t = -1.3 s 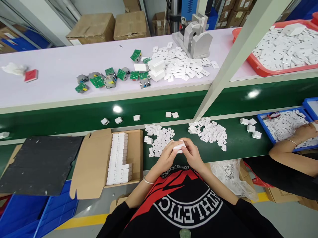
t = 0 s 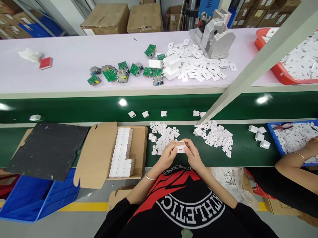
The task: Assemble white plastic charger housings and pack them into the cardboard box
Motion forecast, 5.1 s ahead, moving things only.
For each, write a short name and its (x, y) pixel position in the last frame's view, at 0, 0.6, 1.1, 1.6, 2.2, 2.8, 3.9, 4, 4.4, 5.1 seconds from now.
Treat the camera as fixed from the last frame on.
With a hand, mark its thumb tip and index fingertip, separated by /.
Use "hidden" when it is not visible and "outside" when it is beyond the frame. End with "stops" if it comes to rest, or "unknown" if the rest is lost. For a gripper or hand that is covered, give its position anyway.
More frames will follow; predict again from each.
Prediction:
white charger housing: (180, 148) (179, 145) (186, 145) (187, 146) (193, 149) (185, 148) (189, 161) (186, 161) (176, 158) (175, 154)
white charger housing: (132, 114) (132, 114) (132, 114) (157, 102) (182, 128) (182, 132) stops
white charger housing: (145, 114) (145, 114) (163, 109) (161, 110) (186, 130) stops
left hand: (177, 147)/(184, 145) (175, 139)/(178, 135) (163, 116)/(164, 111) (161, 114)/(160, 109) (187, 136)/(187, 129) (183, 148)/(186, 147) (186, 167)/(190, 158) (185, 167)/(189, 158) (174, 164)/(181, 156) (175, 154)/(180, 149)
right hand: (182, 147)/(180, 142) (182, 145)/(182, 146) (189, 145)/(188, 149) (190, 146)/(189, 151) (196, 149)/(194, 152) (186, 147)/(185, 148) (186, 166)/(187, 151) (185, 166)/(186, 151) (179, 162)/(178, 149) (178, 152)/(178, 148)

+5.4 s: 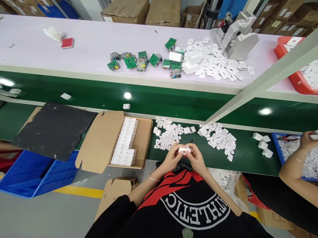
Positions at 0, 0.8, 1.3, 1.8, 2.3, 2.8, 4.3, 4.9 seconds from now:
white charger housing: (184, 151) (175, 154) (162, 148) (130, 147) (131, 149) (133, 148) stops
white charger housing: (187, 130) (187, 130) (187, 130) (187, 130) (187, 130) (187, 130) (191, 138) (192, 139)
left hand: (184, 151)/(187, 148) (174, 152)/(177, 150) (159, 146)/(161, 139) (137, 144)/(137, 143) (136, 147)/(133, 146) (178, 136)/(179, 130) (182, 134)/(194, 135) (184, 133)/(194, 137)
right hand: (186, 150)/(185, 147) (175, 157)/(175, 149) (167, 154)/(166, 143) (189, 155)/(189, 154) (208, 155)/(208, 152) (207, 151)/(207, 144) (205, 151)/(205, 149) (201, 152)/(204, 147)

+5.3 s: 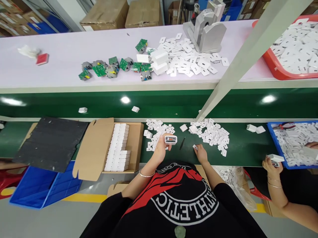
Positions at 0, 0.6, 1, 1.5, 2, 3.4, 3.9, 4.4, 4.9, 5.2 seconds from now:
white charger housing: (171, 139) (173, 142) (173, 144) (169, 145) (166, 144) (156, 141) (154, 140) (154, 143) (144, 145) (143, 142)
white charger housing: (136, 109) (136, 109) (136, 109) (136, 109) (136, 109) (184, 104) (177, 118) hidden hidden hidden
white slotted end cap: (195, 147) (187, 139) (177, 143) (170, 148) (167, 147) (157, 141) (155, 140) (156, 143) (148, 149) (147, 145)
left hand: (161, 134)/(174, 139) (165, 138)/(175, 141) (173, 143)/(176, 141) (166, 147)/(174, 140) (165, 144)/(171, 141) (160, 137)/(161, 140) (157, 136)/(160, 138) (148, 143)/(158, 139) (135, 143)/(147, 137) (137, 141)/(145, 134)
right hand: (195, 148)/(195, 147) (189, 138)/(188, 137) (176, 142)/(176, 141) (171, 144)/(170, 140) (168, 143)/(167, 141) (187, 110)/(189, 104) (184, 122)/(181, 118) (163, 133)/(160, 133) (149, 143)/(148, 138) (149, 139)/(146, 136)

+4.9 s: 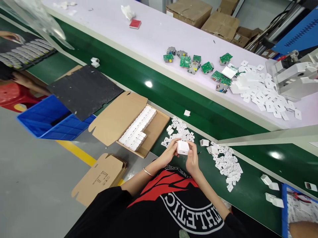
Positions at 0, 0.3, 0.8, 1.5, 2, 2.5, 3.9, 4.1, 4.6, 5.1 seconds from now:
white charger housing: (183, 147) (180, 143) (150, 131) (146, 132) (146, 133) (146, 133) hidden hidden hidden hidden
white charger housing: (187, 113) (187, 113) (187, 113) (207, 117) (186, 137) (188, 140) (229, 164) (233, 164) stops
white slotted end cap: hidden hidden hidden hidden hidden (188, 144) (192, 162) (194, 161) stops
left hand: (176, 142)/(183, 140) (176, 139)/(182, 136) (151, 133)/(151, 130) (149, 133)/(147, 129) (181, 140)/(177, 141) (176, 144)/(178, 143) (194, 163)/(201, 156) (195, 162)/(202, 156) (194, 156)/(204, 156) (194, 158)/(204, 156)
right hand: (190, 149)/(185, 142) (187, 144)/(181, 139) (193, 137)/(192, 137) (205, 126)/(206, 123) (177, 152)/(179, 143) (187, 146)/(186, 144) (201, 156)/(190, 147) (203, 156)/(191, 148) (200, 153)/(192, 151) (198, 155)/(192, 152)

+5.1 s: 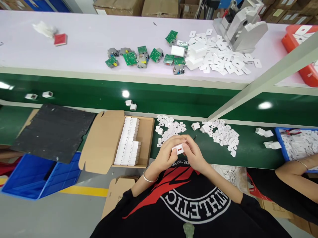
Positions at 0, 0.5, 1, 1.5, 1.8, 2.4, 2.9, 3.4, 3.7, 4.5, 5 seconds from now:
white charger housing: (178, 149) (180, 150) (183, 150) (182, 153) (181, 150) (181, 145) (177, 142) (174, 142) (170, 137) (139, 138) (137, 138)
white charger housing: (129, 102) (129, 102) (129, 102) (129, 102) (129, 102) (129, 102) (129, 102) (129, 102) (129, 102) (129, 102) (188, 79)
white charger housing: (133, 107) (133, 107) (133, 107) (133, 107) (133, 107) (133, 107) (133, 107) (133, 107) (133, 107) (207, 107) (202, 103)
white slotted end cap: (179, 149) (181, 151) (184, 153) (183, 153) (181, 150) (181, 146) (177, 142) (178, 141) (162, 140) (140, 138) (137, 138)
left hand: (178, 148)/(187, 142) (178, 151)/(188, 142) (181, 158)/(190, 140) (180, 156)/(193, 145) (176, 150)/(190, 143) (180, 147)/(189, 139) (173, 141)/(183, 136) (176, 148)/(171, 129) (174, 143)/(171, 132) (142, 138)/(138, 136) (140, 140)/(133, 137)
right hand: (182, 142)/(177, 142) (185, 145)/(177, 140) (187, 145)/(178, 140) (188, 147)/(180, 140) (184, 144)/(179, 140) (184, 138)/(180, 141) (176, 146)/(177, 139) (175, 149)/(173, 137) (176, 145)/(167, 140) (201, 111)/(207, 105) (197, 107)/(200, 102)

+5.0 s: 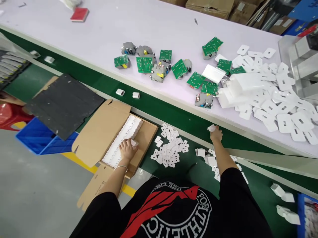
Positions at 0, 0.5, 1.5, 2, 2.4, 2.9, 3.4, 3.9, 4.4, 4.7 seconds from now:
white charger housing: (212, 128) (197, 187) (180, 206) (151, 179) (156, 172) (160, 174) (166, 180) (171, 182) (170, 183) (166, 186)
white charger housing: (217, 132) (198, 178) stops
white slotted end cap: hidden hidden hidden hidden (177, 162) (177, 163) (166, 192) (165, 219) (163, 223) outside
left hand: (135, 146)/(129, 139) (148, 155)/(147, 148) (176, 196)/(179, 179) (158, 176)/(157, 167) (162, 171)/(161, 162) (156, 164)/(164, 165) (162, 185)/(170, 179) (160, 221)/(174, 205) (156, 224)/(174, 212) outside
right hand: (210, 131)/(215, 127) (196, 176)/(197, 168) (184, 174)/(180, 173) (174, 165)/(175, 160) (177, 170)/(176, 162) (176, 168)/(176, 162) (168, 199)/(166, 189) (172, 220)/(171, 195) (172, 228)/(170, 202) outside/(164, 222)

